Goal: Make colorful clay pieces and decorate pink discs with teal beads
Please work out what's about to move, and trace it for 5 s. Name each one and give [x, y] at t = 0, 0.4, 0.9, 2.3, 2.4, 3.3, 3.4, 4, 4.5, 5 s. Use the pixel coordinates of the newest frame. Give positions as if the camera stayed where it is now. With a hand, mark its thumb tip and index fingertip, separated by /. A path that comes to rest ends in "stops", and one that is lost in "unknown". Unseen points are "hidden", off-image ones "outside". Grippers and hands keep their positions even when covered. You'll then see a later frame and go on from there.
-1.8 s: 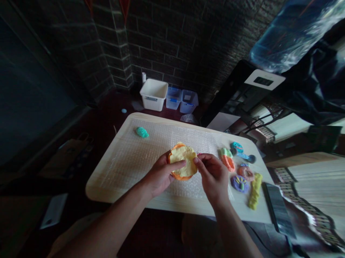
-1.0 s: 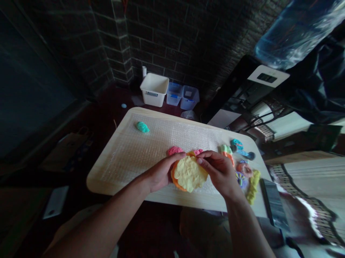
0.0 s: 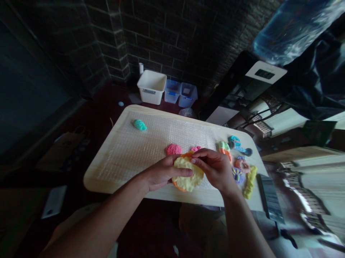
yellow and orange clay disc: [188, 173] [187, 172] [184, 162] [177, 156] [179, 158] [181, 165] [181, 165] [179, 166] [177, 156] [173, 152]
left hand: [196, 174]/[197, 163] [196, 173]/[198, 162] [192, 159]/[190, 150] [177, 147]/[173, 155] [180, 149]/[176, 156] [180, 150]/[177, 159] [180, 150]/[177, 160] [179, 151]/[178, 158] [181, 154]/[177, 151] [176, 147]/[173, 149]
right hand: [191, 160]/[191, 158] [190, 159]/[189, 159] [188, 158]/[185, 153] [187, 142]/[181, 152] [185, 143]/[180, 153] [185, 149]/[180, 153] [184, 149]/[179, 153] [184, 149]/[180, 153] [181, 156]/[183, 147] [174, 166]/[171, 168]

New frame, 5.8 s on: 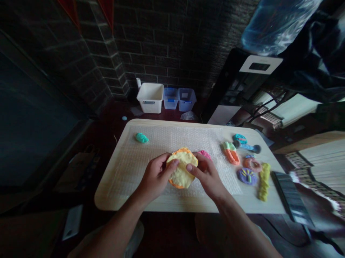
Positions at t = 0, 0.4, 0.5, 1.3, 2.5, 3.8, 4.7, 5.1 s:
yellow and orange clay disc: [182, 168] [184, 177] [185, 179] [182, 179] [184, 178] stops
left hand: [178, 161]/[177, 167] [184, 165]/[184, 165] [184, 166]/[184, 166] [184, 168]/[184, 168] [183, 162]/[184, 163] [186, 166]/[185, 158] [182, 161]/[184, 157] [180, 159]/[183, 157]
right hand: [186, 166]/[183, 162] [183, 166]/[185, 163] [183, 166]/[186, 163] [183, 168]/[186, 166] [186, 161]/[185, 161] [181, 164]/[182, 161] [185, 160]/[185, 160] [188, 159]/[186, 159]

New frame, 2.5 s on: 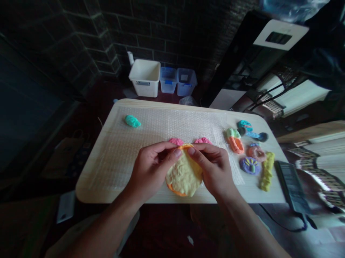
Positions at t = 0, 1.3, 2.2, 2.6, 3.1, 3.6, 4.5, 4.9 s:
yellow and orange clay disc: [184, 171] [183, 168] [184, 169] [184, 169] [183, 165] stops
left hand: [183, 151]/[184, 152] [187, 156]/[185, 147] [182, 150]/[184, 145] [180, 147]/[184, 145] [186, 153]/[186, 145] [180, 148]/[185, 147] [188, 154]/[186, 144] [177, 144]/[183, 143]
right hand: [187, 150]/[187, 150] [181, 154]/[183, 150] [186, 149]/[186, 149] [190, 147]/[187, 148] [186, 149]/[183, 146] [191, 147]/[182, 151] [187, 149]/[181, 150] [194, 146]/[182, 154]

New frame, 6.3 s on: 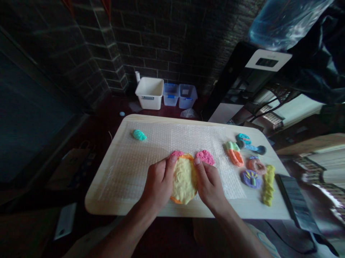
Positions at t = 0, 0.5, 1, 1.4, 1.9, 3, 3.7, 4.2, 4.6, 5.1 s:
left hand: [175, 156]/[181, 166] [178, 158]/[184, 166] [184, 162]/[185, 172] [183, 162]/[183, 173] [175, 157]/[180, 169] [192, 167]/[191, 167] [187, 164]/[189, 164] [173, 153]/[182, 166] [177, 156]/[185, 163] [184, 160]/[187, 163]
right hand: [190, 160]/[193, 179] [191, 159]/[184, 171] [184, 167]/[187, 173] [192, 161]/[186, 170] [195, 158]/[184, 168] [190, 163]/[188, 164] [190, 164]/[187, 166] [195, 158]/[190, 171] [198, 155]/[190, 170] [184, 167]/[184, 164]

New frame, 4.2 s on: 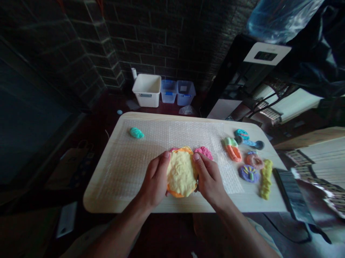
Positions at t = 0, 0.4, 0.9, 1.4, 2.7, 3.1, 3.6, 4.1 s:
yellow and orange clay disc: [182, 173] [184, 173] [184, 172] [184, 171] [186, 168] [185, 170] [179, 166] [182, 167]
left hand: [170, 150]/[179, 163] [174, 152]/[183, 160] [181, 157]/[185, 160] [185, 159]/[185, 158] [182, 158]/[184, 163] [175, 153]/[181, 164] [164, 149]/[170, 166] [181, 157]/[181, 157]
right hand: [192, 155]/[187, 167] [195, 152]/[188, 166] [181, 164]/[181, 161] [184, 160]/[183, 164] [182, 163]/[183, 162] [185, 159]/[183, 166] [194, 157]/[185, 169] [181, 159]/[179, 166]

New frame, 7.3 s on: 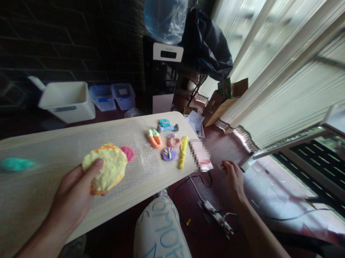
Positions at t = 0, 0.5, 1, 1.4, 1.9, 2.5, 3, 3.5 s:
yellow and orange clay disc: [105, 168] [69, 181] [34, 191] [53, 176] [62, 173] [63, 174] [63, 178] [70, 177]
right hand: [222, 160]/[218, 164] [51, 171]/[80, 173] outside/[34, 188] [39, 162]/[52, 171] [66, 157]/[77, 174] [72, 152]/[81, 172] [78, 149]/[91, 171] [68, 154]/[84, 171]

